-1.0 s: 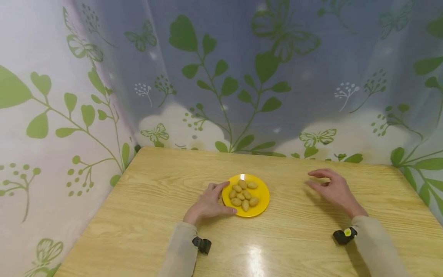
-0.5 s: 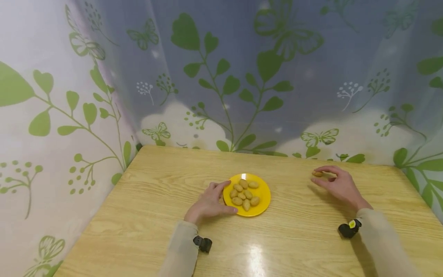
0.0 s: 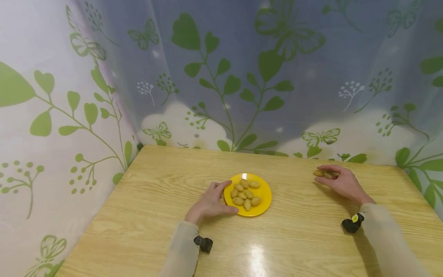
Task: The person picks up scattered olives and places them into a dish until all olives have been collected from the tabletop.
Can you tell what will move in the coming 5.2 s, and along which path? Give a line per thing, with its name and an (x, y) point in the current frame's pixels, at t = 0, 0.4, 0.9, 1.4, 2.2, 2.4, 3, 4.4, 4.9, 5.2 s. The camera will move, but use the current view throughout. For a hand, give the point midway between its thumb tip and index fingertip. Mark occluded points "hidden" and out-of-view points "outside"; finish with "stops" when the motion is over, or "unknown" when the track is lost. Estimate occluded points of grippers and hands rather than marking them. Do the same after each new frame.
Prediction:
yellow-green olive: (318, 173) (319, 176) (318, 177) (318, 179) (313, 181) (309, 182) (303, 187) (281, 195) (273, 192) (268, 191)
right hand: (311, 171) (311, 174) (311, 176) (311, 176) (306, 180) (305, 181) (298, 186) (276, 193) (267, 190) (263, 189)

